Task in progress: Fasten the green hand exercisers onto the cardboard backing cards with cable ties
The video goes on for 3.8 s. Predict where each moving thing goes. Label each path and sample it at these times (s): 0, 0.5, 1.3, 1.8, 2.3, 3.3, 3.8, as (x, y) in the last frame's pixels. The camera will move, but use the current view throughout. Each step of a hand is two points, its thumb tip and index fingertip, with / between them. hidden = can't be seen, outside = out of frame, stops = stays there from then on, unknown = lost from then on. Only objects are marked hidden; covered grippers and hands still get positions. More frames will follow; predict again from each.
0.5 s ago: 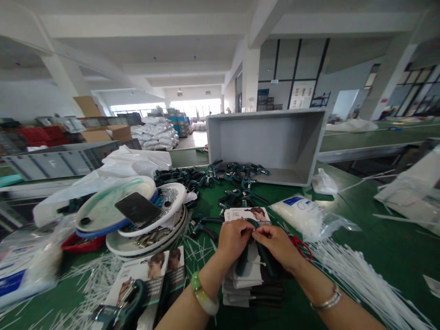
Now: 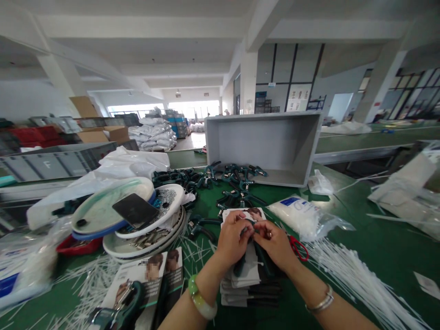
printed cardboard backing card: (250, 261) (251, 261) (249, 256) (249, 249) (249, 249) (249, 249) (254, 245)
left hand: (250, 229)/(252, 231) (250, 235)/(251, 229) (251, 239)/(247, 233) (225, 236)/(215, 225) (229, 257)/(235, 250) (240, 258)/(244, 256) (235, 264)/(240, 255)
right hand: (254, 234)/(253, 233) (247, 233)/(243, 231) (253, 254)/(254, 259) (264, 269)/(264, 271) (244, 254)/(241, 253) (248, 258)/(242, 256) (263, 243)/(259, 242)

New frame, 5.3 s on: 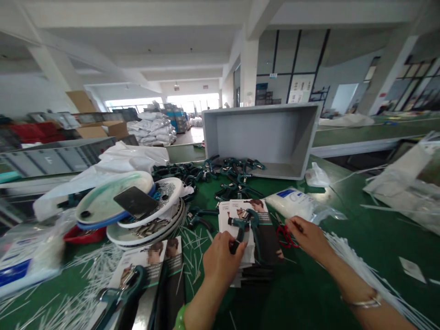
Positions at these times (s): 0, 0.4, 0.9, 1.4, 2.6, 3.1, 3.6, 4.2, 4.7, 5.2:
green hand exerciser: (246, 229) (244, 230) (246, 224) (245, 223) (242, 227) (240, 229) (239, 230) (170, 263) (91, 302) (91, 302)
printed cardboard backing card: (249, 235) (247, 232) (248, 232) (247, 230) (246, 233) (243, 235) (242, 235) (176, 258) (109, 282) (109, 282)
red-handled scissors: (284, 234) (281, 231) (272, 233) (268, 233) (275, 236) (260, 236) (265, 243) (272, 232) (278, 235) (278, 235)
left hand: (241, 243)/(233, 244) (239, 235)/(239, 231) (241, 227)/(243, 233) (240, 225)/(240, 234) (233, 228)/(229, 225) (239, 239)/(232, 238) (237, 240)/(232, 238) unknown
right hand: (283, 224)/(283, 229) (286, 237)/(284, 230) (284, 234)/(273, 221) (282, 235)/(267, 221) (276, 244)/(274, 235) (266, 246)/(264, 238) (272, 259)/(270, 251) (277, 235)/(273, 232) (253, 220)/(251, 212) (306, 233)/(307, 236)

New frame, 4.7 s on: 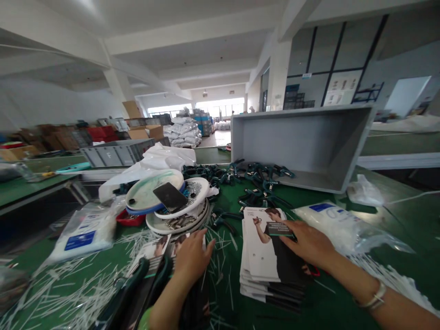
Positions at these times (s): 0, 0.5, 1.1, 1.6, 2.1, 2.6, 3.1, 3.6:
green hand exerciser: (225, 221) (223, 219) (233, 228) (228, 232) stops
printed cardboard backing card: (274, 244) (274, 244) (274, 244) (273, 245) (268, 246) (273, 253) (278, 255) (272, 253)
white cable tie: hidden hidden hidden hidden (391, 270) (329, 236) (303, 239) (297, 239)
left hand: (207, 241)/(202, 233) (214, 216)/(214, 215) (227, 223)/(224, 220) (261, 234)/(249, 230) (255, 228)/(248, 222) (269, 236)/(257, 224) (275, 242)/(259, 229) (268, 243)/(257, 229)
right hand: (286, 233)/(282, 224) (355, 262)/(356, 266) (385, 268)/(384, 276) (384, 271)/(387, 286) (405, 272)/(397, 271) (331, 226)/(337, 231) (305, 230)/(309, 238) (299, 240)/(300, 242)

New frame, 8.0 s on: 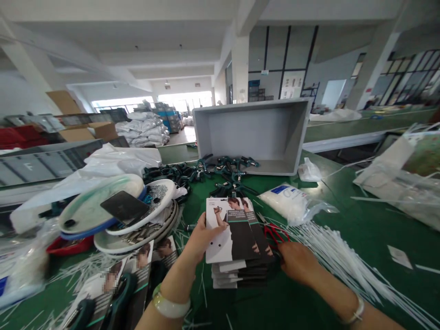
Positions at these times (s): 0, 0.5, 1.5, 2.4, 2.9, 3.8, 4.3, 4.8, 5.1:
green hand exerciser: (192, 228) (192, 228) (192, 228) (192, 228) (192, 228) (192, 228) (192, 228) (193, 231) (219, 209)
printed cardboard backing card: (236, 230) (234, 229) (224, 235) (229, 232) (237, 218) (235, 235) (232, 232) (234, 231) (233, 238)
white cable tie: (278, 247) (264, 239) (233, 250) (216, 259) (236, 228) (240, 231) (243, 246) (244, 244) hidden
left hand: (228, 227)/(218, 212) (221, 245)/(210, 224) (217, 256)/(211, 234) (229, 257)/(231, 252) (232, 223)/(236, 228) (229, 232)/(223, 229) (219, 245)/(220, 244) (187, 237)/(185, 234) (207, 214)/(208, 206)
right hand: (288, 259)/(283, 260) (273, 249)/(273, 248) (245, 249)/(251, 256) (250, 259)/(242, 244) (254, 238)/(248, 230) (248, 250)/(239, 238) (234, 224)/(236, 227) (235, 219)/(233, 215) (234, 220)/(226, 203)

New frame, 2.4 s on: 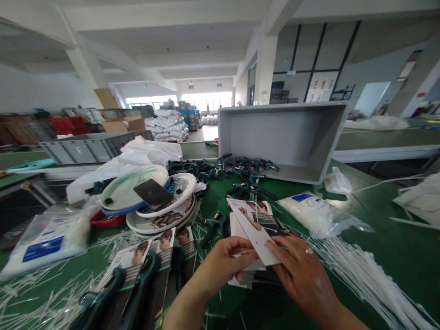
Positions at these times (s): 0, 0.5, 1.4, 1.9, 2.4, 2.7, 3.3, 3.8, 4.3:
green hand exerciser: (214, 226) (214, 226) (214, 226) (214, 226) (214, 225) (245, 208) (257, 225) (256, 230) (257, 230)
printed cardboard backing card: (254, 231) (264, 218) (261, 235) (255, 231) (257, 231) (258, 238) stops
white cable tie: (243, 254) (265, 227) (269, 232) (265, 248) (267, 246) hidden hidden hidden hidden
left hand: (257, 254)/(257, 251) (263, 222)/(264, 228) (261, 230)/(250, 227) (242, 242)/(242, 241) (208, 229)/(206, 226) (232, 210)/(232, 203) (236, 225)/(232, 216) (257, 211)/(257, 208) (254, 218)/(259, 218)
right hand: (276, 261)/(268, 245) (284, 241)/(275, 232) (275, 252)/(266, 238) (261, 224)/(260, 228) (259, 219)/(255, 216) (259, 220)/(252, 202) (267, 230)/(259, 219) (264, 232)/(258, 233) (257, 221)/(261, 225)

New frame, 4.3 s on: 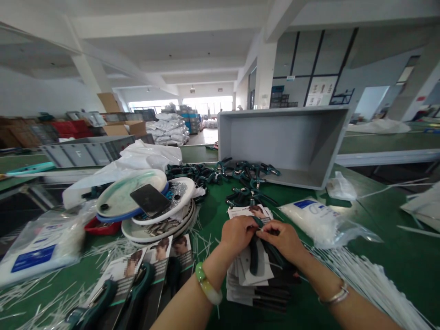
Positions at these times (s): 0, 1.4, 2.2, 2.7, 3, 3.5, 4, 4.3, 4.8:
green hand exerciser: (256, 242) (259, 243) (260, 247) (260, 249) (261, 242) (263, 247) (269, 259) (270, 262) (269, 263)
printed cardboard backing card: (260, 253) (260, 253) (262, 257) (260, 257) (264, 252) (266, 256) (271, 262) stops
left hand: (253, 228)/(259, 228) (254, 229)/(256, 231) (257, 227)/(259, 229) (257, 223)/(259, 225) (263, 236)/(262, 228) (256, 244)/(253, 231) (264, 246)/(256, 238) (254, 244)/(244, 231) (246, 265)/(247, 265)
right hand: (257, 232)/(261, 236) (257, 234)/(263, 239) (257, 231)/(256, 231) (253, 230)/(250, 230) (256, 225)/(253, 227) (264, 250)/(267, 255) (271, 265)/(277, 273) (278, 261)/(275, 261) (293, 293)/(284, 298)

